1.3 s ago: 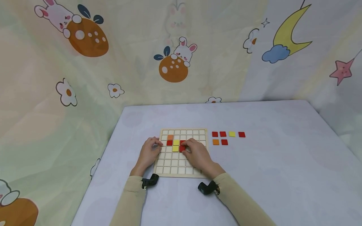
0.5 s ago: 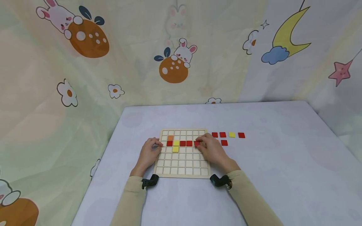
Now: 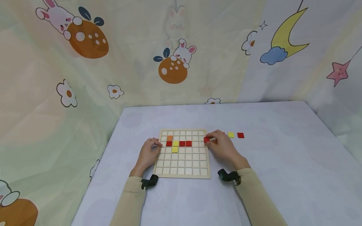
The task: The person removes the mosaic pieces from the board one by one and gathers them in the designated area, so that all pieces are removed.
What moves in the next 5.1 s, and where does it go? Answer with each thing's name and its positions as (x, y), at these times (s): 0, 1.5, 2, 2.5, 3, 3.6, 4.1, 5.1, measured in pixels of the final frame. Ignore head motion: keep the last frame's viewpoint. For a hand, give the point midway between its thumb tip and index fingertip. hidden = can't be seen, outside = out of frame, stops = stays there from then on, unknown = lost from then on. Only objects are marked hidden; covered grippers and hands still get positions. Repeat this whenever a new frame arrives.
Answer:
red square tile: (206, 140) (231, 139) (232, 142) stops
right hand: (207, 141) (232, 140) (235, 143) (236, 144) (235, 144) (233, 140) (223, 138) (197, 148)

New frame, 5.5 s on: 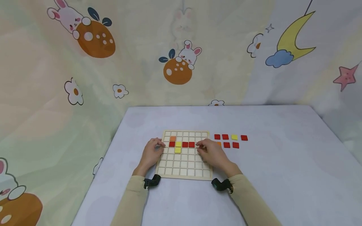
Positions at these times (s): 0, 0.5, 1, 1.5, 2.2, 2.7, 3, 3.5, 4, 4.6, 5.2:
red square tile: (192, 144) (192, 144) (192, 144) (191, 144) (192, 144) (195, 142) (199, 139) (206, 134) (217, 136) (225, 136) (232, 135)
right hand: (198, 149) (193, 147) (193, 146) (193, 146) (193, 145) (195, 142) (200, 140) (208, 135) (218, 137) (227, 137) (235, 136)

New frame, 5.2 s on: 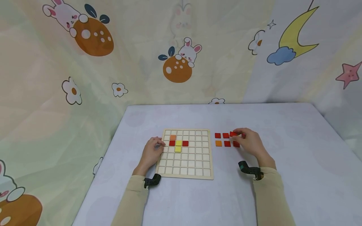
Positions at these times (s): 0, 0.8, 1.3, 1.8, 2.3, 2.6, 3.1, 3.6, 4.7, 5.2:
red square tile: (233, 134) (239, 136) (239, 137) (238, 139) (238, 141) (238, 141) (238, 141) (238, 142) (244, 142) (246, 143)
right hand: (236, 135) (242, 137) (242, 139) (241, 140) (240, 142) (240, 142) (240, 142) (239, 143) (247, 143) (249, 144)

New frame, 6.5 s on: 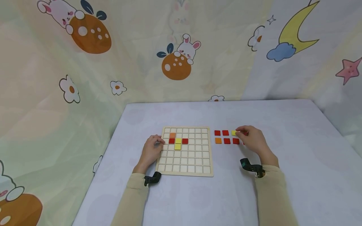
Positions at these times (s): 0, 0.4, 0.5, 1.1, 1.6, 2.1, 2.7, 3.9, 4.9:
yellow square tile: (178, 147) (178, 147) (178, 147) (178, 147) (178, 147) (178, 147) (178, 147) (178, 147) (194, 143)
right hand: (239, 132) (224, 132) (220, 133) (201, 141) (193, 144) (187, 148) (180, 148) (178, 148) (194, 145)

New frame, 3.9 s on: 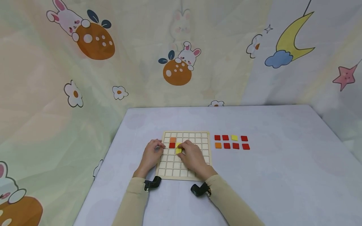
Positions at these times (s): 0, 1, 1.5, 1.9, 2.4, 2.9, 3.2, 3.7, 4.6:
yellow square tile: (179, 151) (194, 147) (204, 146) (210, 149) (216, 151) (219, 152) stops
right hand: (179, 152) (194, 149) (204, 147) (210, 150) (216, 152) (219, 154) (220, 154) (220, 154) (218, 150)

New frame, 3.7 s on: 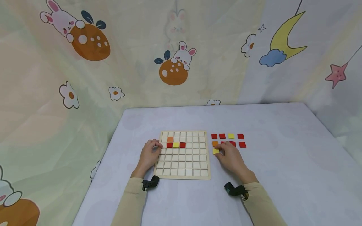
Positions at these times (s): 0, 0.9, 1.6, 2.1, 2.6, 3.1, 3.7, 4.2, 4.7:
right hand: (216, 153) (215, 149) (205, 150) (196, 149) (190, 147) (186, 146) (183, 146) stops

